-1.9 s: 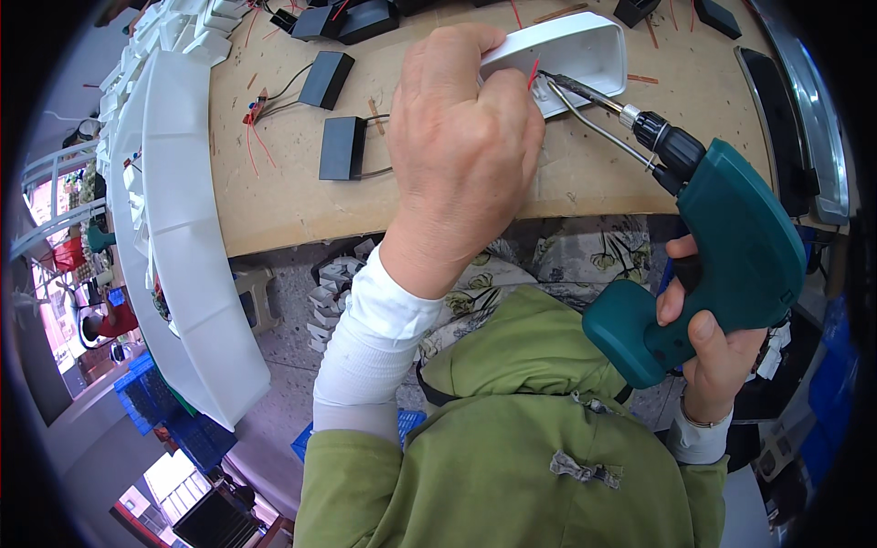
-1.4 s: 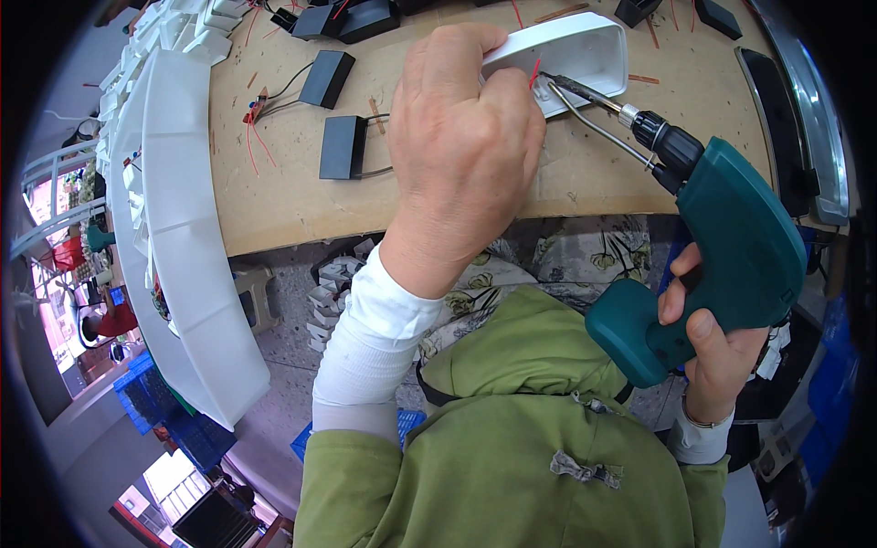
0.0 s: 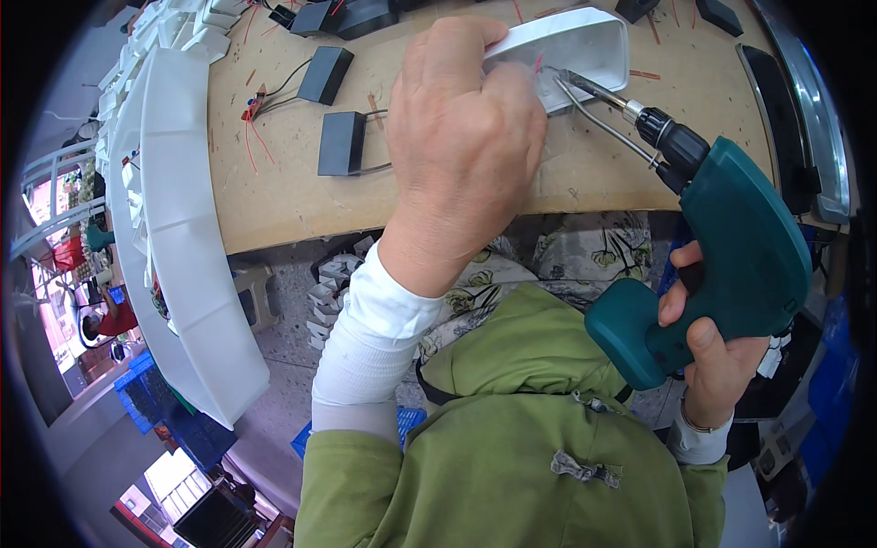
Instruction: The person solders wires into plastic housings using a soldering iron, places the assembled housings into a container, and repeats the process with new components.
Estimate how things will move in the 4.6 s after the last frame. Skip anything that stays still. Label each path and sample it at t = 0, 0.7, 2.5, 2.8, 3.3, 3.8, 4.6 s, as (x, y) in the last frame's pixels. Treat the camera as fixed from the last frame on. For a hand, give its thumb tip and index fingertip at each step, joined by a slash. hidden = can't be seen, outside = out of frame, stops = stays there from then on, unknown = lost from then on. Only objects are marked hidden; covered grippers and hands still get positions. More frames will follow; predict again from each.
teal soldering gun: (737, 240) (740, 246) (748, 247) (783, 266) (754, 81) (738, 69) hidden
white plastic housing: (560, 59) (555, 58) (560, 57) (556, 52) (554, 51) (542, 49) (539, 52)
left hand: (523, 89)/(522, 77) (543, 50)/(543, 45) (529, 86)/(525, 80) (529, 84)/(520, 80) (522, 83)/(514, 74) (501, 68)/(478, 15) (520, 51)/(501, 21)
right hand: (692, 323)/(715, 230) (705, 327)/(720, 227) (707, 329)/(733, 222) (754, 354)/(758, 234) (790, 147)/(686, 28) (774, 119)/(667, 22) unknown

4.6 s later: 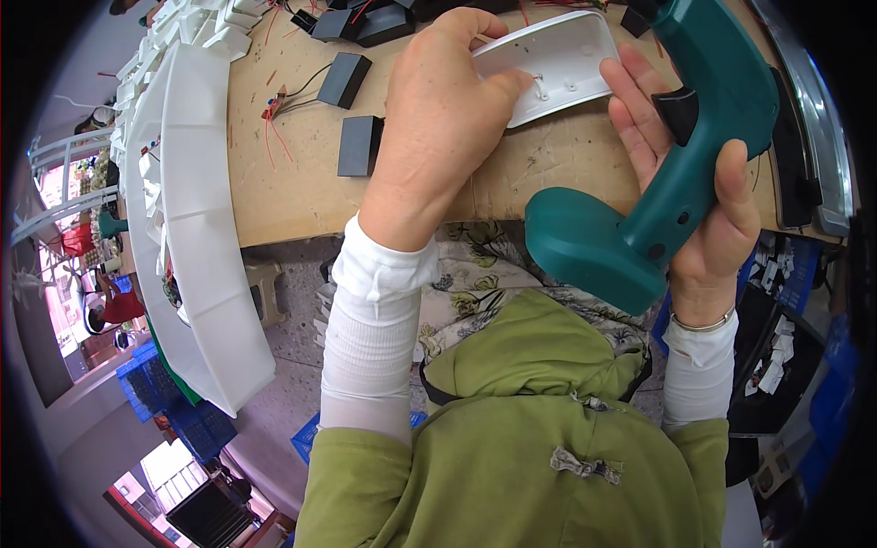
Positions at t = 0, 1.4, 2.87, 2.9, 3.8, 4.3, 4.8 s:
teal soldering gun: hidden hidden (711, 85) (712, 84) (770, 146) (764, 259) (735, 223)
left hand: (528, 65)/(511, 35) (510, 116)/(456, 72) (505, 76)/(502, 68) (504, 73)/(500, 65) (501, 57)/(492, 54) (520, 44)/(514, 39) (518, 52)/(512, 44)

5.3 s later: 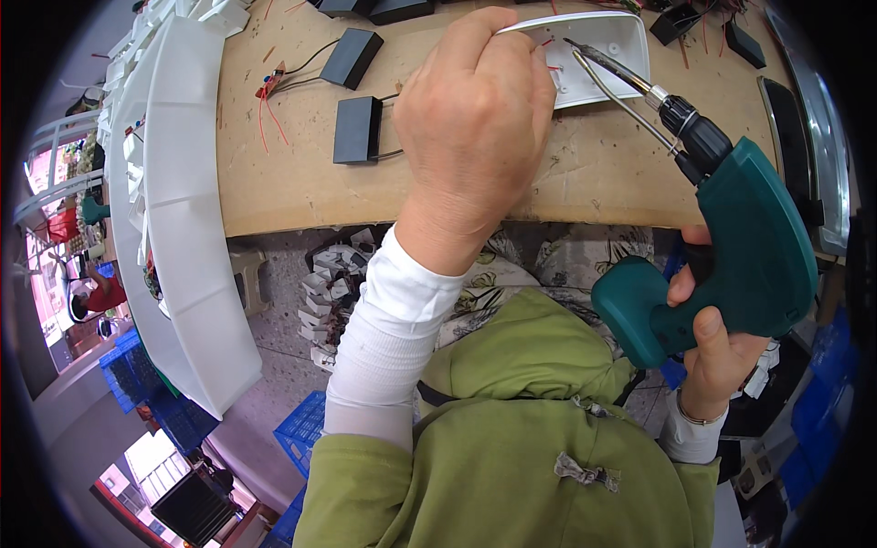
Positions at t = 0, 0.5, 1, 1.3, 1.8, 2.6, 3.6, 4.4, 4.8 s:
teal soldering gun: (751, 233) (750, 234) (753, 244) (752, 243) (747, 234) (746, 231) (742, 236) (790, 164) (754, 105)
left hand: (559, 40)/(554, 33) (559, 39)/(553, 38) (564, 46)/(555, 37) (561, 46)/(557, 35) (564, 46)/(560, 34) (567, 48)/(559, 38) (563, 45)/(561, 35) (550, 60)/(543, 49) (530, 53)/(509, 35)
right hand: (711, 309)/(733, 211) (708, 310)/(730, 212) (710, 318)/(731, 218) (710, 318)/(731, 218) (709, 311)/(727, 212) (700, 308)/(718, 219) (695, 310)/(719, 214) (792, 242)/(746, 126) (772, 165)/(698, 74)

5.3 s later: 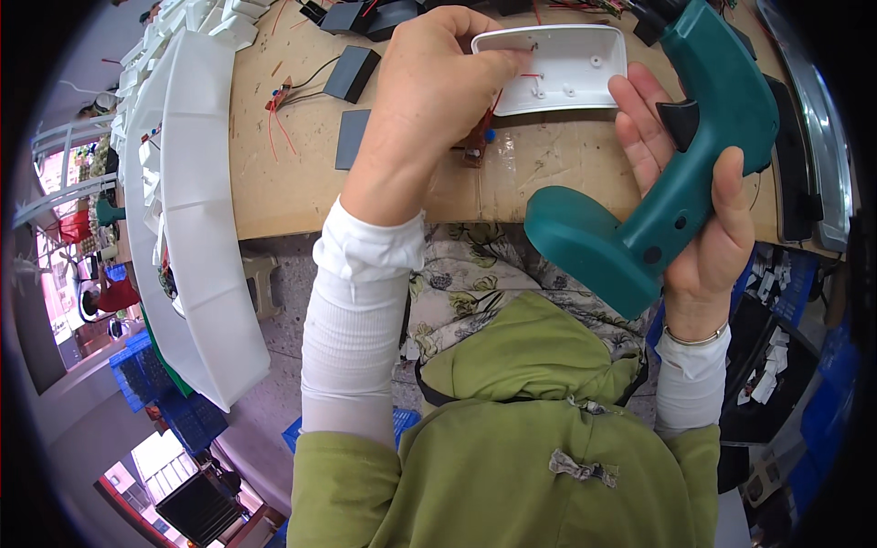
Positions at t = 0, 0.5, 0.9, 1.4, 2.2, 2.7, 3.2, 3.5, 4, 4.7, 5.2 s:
teal soldering gun: (724, 93) (781, 238) (757, 194) (754, 184) (755, 183) (761, 191) (776, 211) (782, 218) (791, 225) (803, 232) (822, 242)
white plastic housing: (551, 68) (561, 56) (563, 56) (564, 56) (564, 56) (562, 55) (562, 55) (562, 54) (561, 53) (555, 57) (219, 7)
left hand: (524, 58)/(505, 52) (529, 41)/(504, 38) (535, 41)/(506, 33) (535, 39)/(507, 32) (533, 39)/(507, 37) (530, 38)/(502, 31) (531, 43)/(507, 35) (531, 41)/(509, 35) (529, 40)/(505, 30) (523, 45)/(497, 31) (211, 60)/(238, 49)
right hand: (744, 148)/(676, 70) (751, 316)/(763, 219) (718, 272)/(741, 187) (716, 265)/(742, 178) (717, 268)/(741, 184) (731, 276)/(744, 188) (745, 295)/(759, 194) (750, 300)/(765, 198) (751, 308)/(774, 204) (764, 319)/(785, 208) (785, 313)/(799, 217)

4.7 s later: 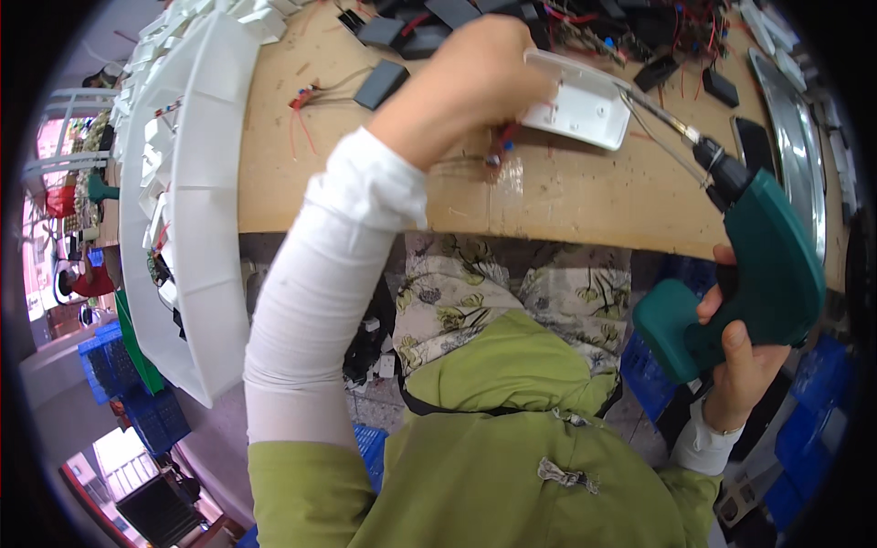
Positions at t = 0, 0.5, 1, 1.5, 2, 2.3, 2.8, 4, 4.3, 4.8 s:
teal soldering gun: (770, 253) (789, 263) (787, 241) (786, 233) (784, 191) (720, 138) (696, 123) (695, 148) (694, 156) (710, 232)
white plastic housing: (571, 100) outside (133, 134) hidden hidden hidden hidden hidden hidden hidden
black box with wired circuit board: hidden (365, 142) (151, 222) hidden hidden hidden hidden hidden hidden hidden
white plastic housing: hidden hidden hidden outside (386, 27) (573, 115) (584, 168) (574, 164) stops
black box with wired circuit board: (381, 85) (381, 85) (381, 85) (381, 85) (381, 85) (381, 85) (381, 85) (366, 104) (383, 114) (389, 122)
left hand: (546, 87)/(524, 70) (268, 40)/(292, 38) (95, 138)/(66, 143) outside (399, 31)/(382, 12) (581, 121)/(559, 87) (338, 148)/(343, 108) (459, 167)/(467, 151) (502, 202)/(509, 189) (521, 194)/(525, 181)
right hand: (737, 323)/(756, 237) (756, 321)/(769, 245) (761, 298)/(767, 229) (766, 290)/(764, 221) (784, 271)/(756, 186) (746, 228)/(681, 130) (726, 180)/(662, 122) (716, 209)/(668, 135) (712, 219)/(664, 140) unknown

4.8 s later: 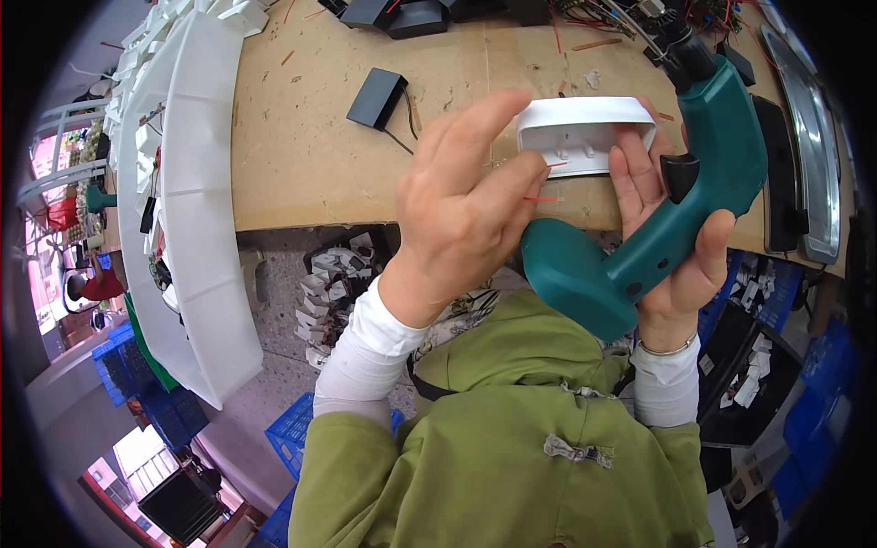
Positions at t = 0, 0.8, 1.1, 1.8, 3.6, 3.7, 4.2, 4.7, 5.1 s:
teal soldering gun: (736, 214) (735, 328) (728, 319) (721, 301) (717, 300) (720, 300) (723, 301) (728, 305) (729, 297)
left hand: (530, 169)/(534, 155) (533, 144)/(537, 132) (533, 144)/(541, 132) (529, 145)/(535, 136) (529, 145)/(534, 137) (531, 145)/(535, 137) (535, 144)/(536, 136) (537, 138)/(524, 99) (566, 123)/(549, 94)

